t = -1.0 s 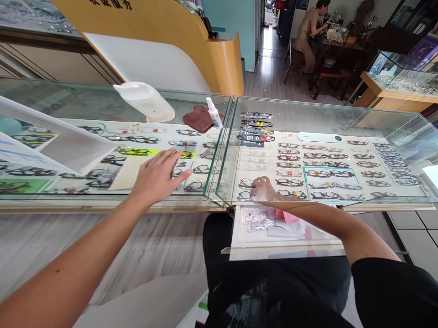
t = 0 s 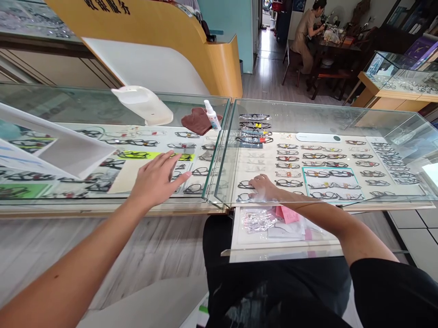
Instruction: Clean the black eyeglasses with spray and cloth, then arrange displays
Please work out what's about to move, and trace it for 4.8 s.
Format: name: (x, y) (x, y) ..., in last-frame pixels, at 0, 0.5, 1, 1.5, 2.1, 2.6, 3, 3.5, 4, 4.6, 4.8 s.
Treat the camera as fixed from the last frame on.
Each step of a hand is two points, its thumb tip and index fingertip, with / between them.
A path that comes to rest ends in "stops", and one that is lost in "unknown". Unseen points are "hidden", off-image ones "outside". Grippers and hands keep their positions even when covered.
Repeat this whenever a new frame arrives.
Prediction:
bunch of dark eyeglasses with yellow tag: (255, 137) (255, 137) (249, 136) (237, 164) (251, 186) (247, 173) (247, 170) (247, 169) (246, 171) (251, 171) (251, 171)
right hand: (248, 195)/(249, 186) (238, 246)/(241, 245) (252, 136)/(255, 138) (242, 167)/(244, 172) (258, 193)/(258, 194) (252, 175)/(253, 177) (251, 173)/(252, 175) (249, 170)/(252, 169) (248, 171)/(250, 170) (240, 248)/(241, 253) (249, 141)/(250, 146)

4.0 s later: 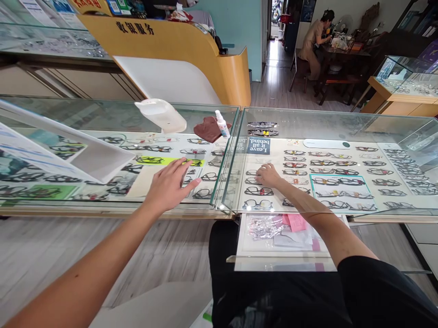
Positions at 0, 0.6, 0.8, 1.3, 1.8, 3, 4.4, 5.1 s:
bunch of black eyeglasses: (263, 128) (263, 128) (263, 128) (259, 130) (256, 131) (256, 158) stops
right hand: (255, 177)/(257, 176) (246, 257)/(246, 263) (257, 149)/(257, 153) unknown

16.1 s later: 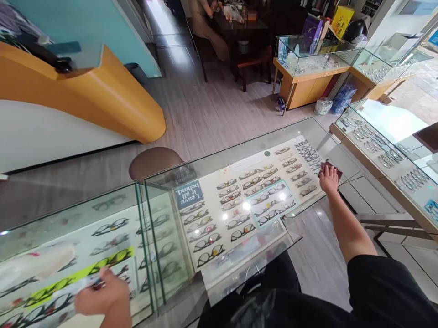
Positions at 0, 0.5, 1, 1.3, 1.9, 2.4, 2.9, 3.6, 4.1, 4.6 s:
small white spray bottle: hidden (104, 281) (117, 266) (125, 265) (130, 262) hidden hidden hidden hidden hidden
brown cleaning cloth: (331, 170) (290, 191) (181, 263) (277, 231) (195, 255) (190, 259) (184, 263) stops
blue and white sign stand: hidden outside outside outside outside outside outside (189, 144) (244, 165) (247, 164)
white translucent plastic container: (31, 269) (31, 269) (31, 269) (31, 269) (31, 269) (31, 269) (34, 244) (297, 163) (310, 163) (306, 166)
right hand: (310, 174)/(315, 167) (280, 195)/(286, 184) (185, 273)/(185, 251) (266, 231)/(276, 217) (191, 263)/(194, 241) (80, 258)/(75, 232) (48, 243)/(45, 229) (297, 163)/(303, 156) (310, 164)/(316, 158) (309, 153)/(326, 146)

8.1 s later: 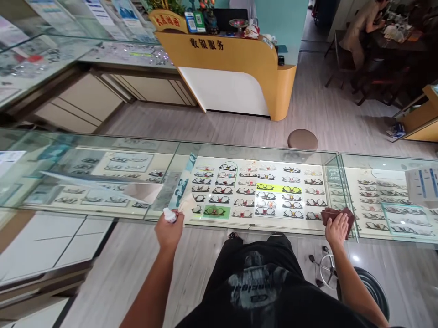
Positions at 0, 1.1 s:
small white spray bottle: (169, 215) (121, 199)
brown cleaning cloth: (338, 220) (178, 212)
left hand: (181, 213)/(176, 214) (132, 199)/(134, 197)
right hand: (329, 218)/(339, 210) (175, 220)/(181, 204)

